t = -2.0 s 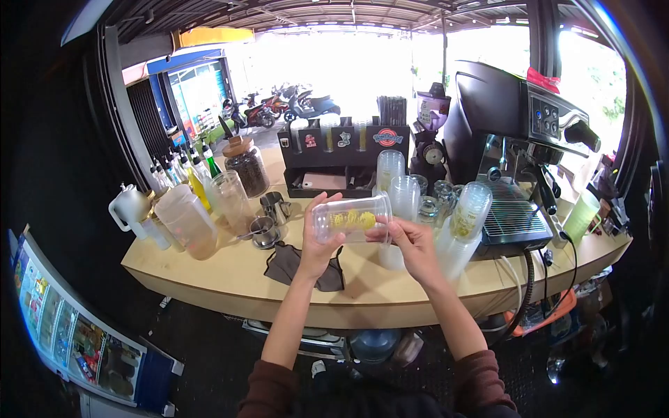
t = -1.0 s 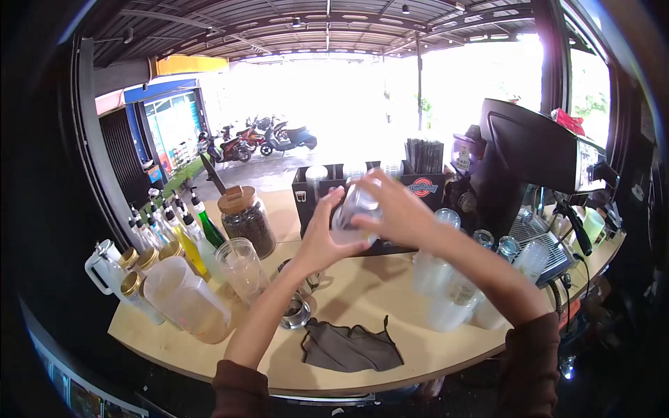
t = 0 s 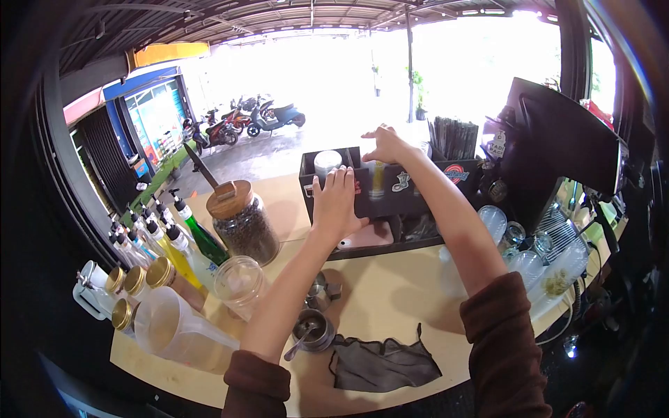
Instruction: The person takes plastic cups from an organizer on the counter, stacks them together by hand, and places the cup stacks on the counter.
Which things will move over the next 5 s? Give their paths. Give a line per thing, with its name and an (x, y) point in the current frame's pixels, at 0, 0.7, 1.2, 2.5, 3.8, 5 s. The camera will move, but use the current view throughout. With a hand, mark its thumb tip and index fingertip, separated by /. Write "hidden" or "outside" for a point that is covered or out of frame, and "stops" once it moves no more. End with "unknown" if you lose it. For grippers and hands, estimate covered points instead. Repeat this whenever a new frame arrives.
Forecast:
small clear plastic cup: hidden (392, 410) (392, 410) (392, 410) outside (463, 417)
left hand: (365, 220)/(349, 170) (368, 210)/(350, 172) outside/(423, 410) outside outside (457, 415)/(449, 414)
right hand: (363, 163)/(360, 137) (369, 173)/(372, 146) (442, 410)/(441, 397) outside outside outside/(499, 416)

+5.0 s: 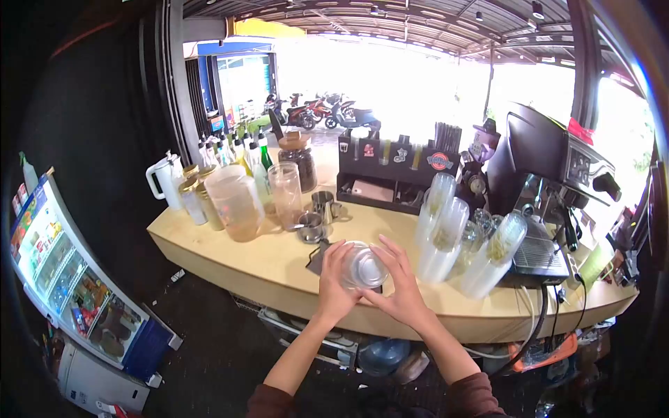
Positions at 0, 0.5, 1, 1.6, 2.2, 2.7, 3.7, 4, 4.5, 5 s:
small clear plastic cup: (363, 268) (363, 132) (358, 126) (358, 136) stops
stack of clear plastic cups: (443, 240) (443, 240) (443, 240) (443, 240) (443, 240) (445, 240) (384, 209) (377, 202) stops
left hand: (365, 284)/(351, 245) (344, 167)/(326, 142) (344, 153)/(342, 133) (341, 157)/(341, 137) (368, 192)/(369, 181) (438, 283)/(429, 241) (387, 236)/(371, 205) (380, 226)/(371, 199) stops
right hand: (365, 288)/(375, 246) (364, 139)/(382, 117) (349, 121)/(352, 104) (353, 143)/(360, 126) (370, 179)/(376, 182) (440, 277)/(462, 260) (375, 225)/(398, 199) (368, 218)/(390, 193) (366, 215)/(389, 192) (368, 208)/(391, 184)

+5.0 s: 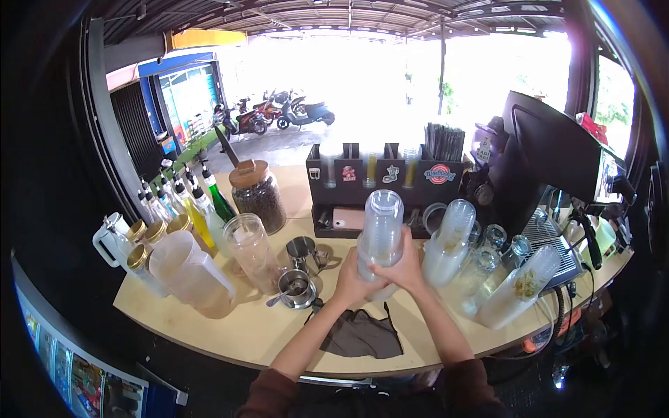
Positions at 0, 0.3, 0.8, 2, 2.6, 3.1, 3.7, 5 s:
stack of clear plastic cups: (379, 257) (379, 273) (386, 269) (386, 269) (386, 269) (384, 246) (390, 240) (393, 251)
clear plastic cup with yellow logo: (382, 230) (389, 210) (348, 236) (379, 250) (389, 175) (412, 133) (412, 160) (414, 167)
left hand: (389, 281)/(369, 246) (381, 282)/(347, 232) (342, 267)/(298, 220) (360, 297)/(338, 219) (376, 241)/(331, 190) (396, 247)/(387, 218) (396, 247)/(388, 219) (399, 277)/(380, 240)
right hand: (371, 265)/(394, 225) (371, 257)/(397, 207) (365, 278)/(391, 201) (401, 265)/(402, 219) (404, 170)/(418, 135) (407, 126)/(395, 104) (407, 155)/(399, 134) (384, 270)/(403, 215)

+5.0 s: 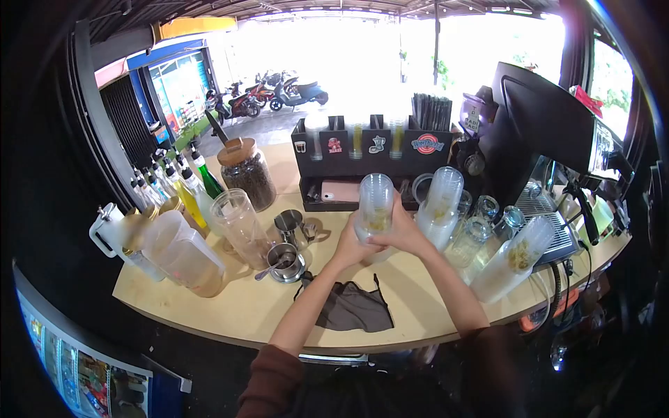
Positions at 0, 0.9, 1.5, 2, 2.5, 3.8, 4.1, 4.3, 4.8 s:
stack of clear plastic cups: (375, 217) (364, 231) stops
clear plastic cup with yellow logo: hidden (360, 169) (297, 214) (332, 211) (340, 214) (351, 219) (355, 220) (359, 222) (365, 205)
left hand: (387, 248)/(367, 210) (346, 231)/(318, 174) (278, 217)/(283, 213) (298, 236)/(284, 208) (296, 215)/(312, 216) (310, 226)/(327, 220) (316, 229)/(334, 223) (324, 238)/(339, 224) (361, 252)/(358, 228)
right hand: (370, 240)/(388, 184) (344, 224)/(369, 160) (299, 261)/(298, 216) (352, 201)/(353, 185) (355, 223)/(362, 185) (373, 244)/(375, 196) (378, 245)/(378, 197) (379, 243)/(380, 195) (375, 202)/(391, 167)

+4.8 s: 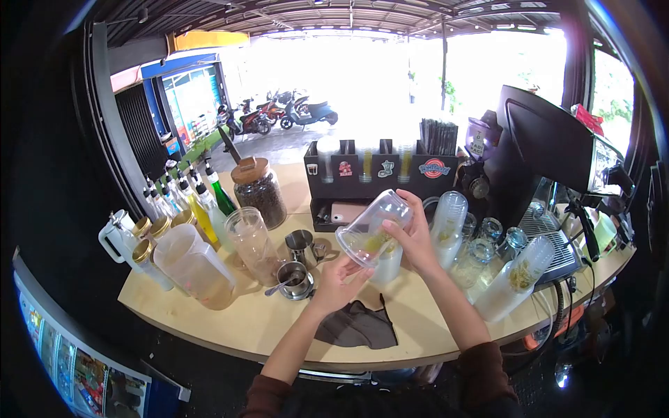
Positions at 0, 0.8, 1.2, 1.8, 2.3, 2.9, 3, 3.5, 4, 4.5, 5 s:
stack of clear plastic cups: (385, 260) (385, 260) (378, 239) (379, 239) (380, 240) (383, 247) (384, 247) (382, 263) (382, 259) (374, 269) (374, 269)
clear plastic cup with yellow logo: (374, 228) (365, 154) (364, 125) (365, 151) (366, 160) stops
clear plastic cup with yellow logo: hidden hidden hidden hidden hidden hidden hidden (388, 242) (391, 203) (340, 233) (335, 237)
left hand: (369, 272)/(366, 249) (374, 213)/(342, 174) (391, 247)/(383, 219) (391, 248)/(381, 216) (392, 250)/(379, 220) (389, 272)/(376, 242) (389, 271)/(376, 243) (387, 280)/(374, 247) (384, 276)/(365, 236) (333, 255)/(309, 206) (322, 250)/(308, 226)
right hand: (383, 225)/(399, 193) (361, 151)/(371, 113) (360, 116)/(368, 92) (357, 144)/(362, 121) (358, 155)/(369, 128) (370, 269)/(394, 236) (370, 269)/(395, 238) (370, 272)/(398, 244) (382, 244)/(414, 204) (382, 261)/(392, 211) (372, 244)/(357, 232)

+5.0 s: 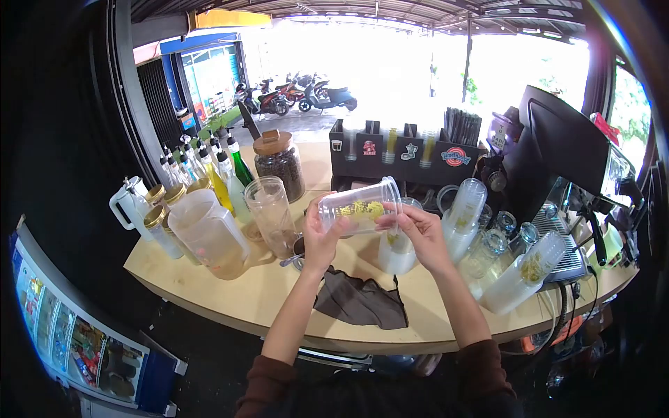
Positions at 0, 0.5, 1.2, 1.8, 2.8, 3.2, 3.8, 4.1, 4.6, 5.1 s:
stack of clear plastic cups: (398, 240) (398, 240) (411, 223) (413, 218) (413, 227) (413, 232) (414, 242) (415, 259) (417, 246) (417, 246)
clear plastic cup with yellow logo: (361, 208) (359, 206) (421, 110) (429, 130) (430, 145) stops
clear plastic cup with yellow logo: hidden hidden hidden hidden hidden hidden (419, 220) (423, 217) (375, 215) (367, 213)
left hand: (348, 219)/(334, 195) (353, 213)/(332, 185) (424, 114)/(401, 82) (436, 128)/(427, 104) (410, 261)/(398, 209) (419, 255)/(397, 217) (418, 268)/(404, 223) (429, 230)/(410, 181) (365, 210)/(358, 197) (359, 215)/(345, 183)
right hand: (399, 216)/(384, 204) (396, 222)/(382, 208) (397, 219)/(411, 195) (400, 220)/(417, 199) (405, 251)/(427, 216) (406, 255)/(426, 224) (409, 252)/(436, 220) (410, 250)/(442, 216) (404, 255)/(417, 229) (401, 205)/(389, 204)

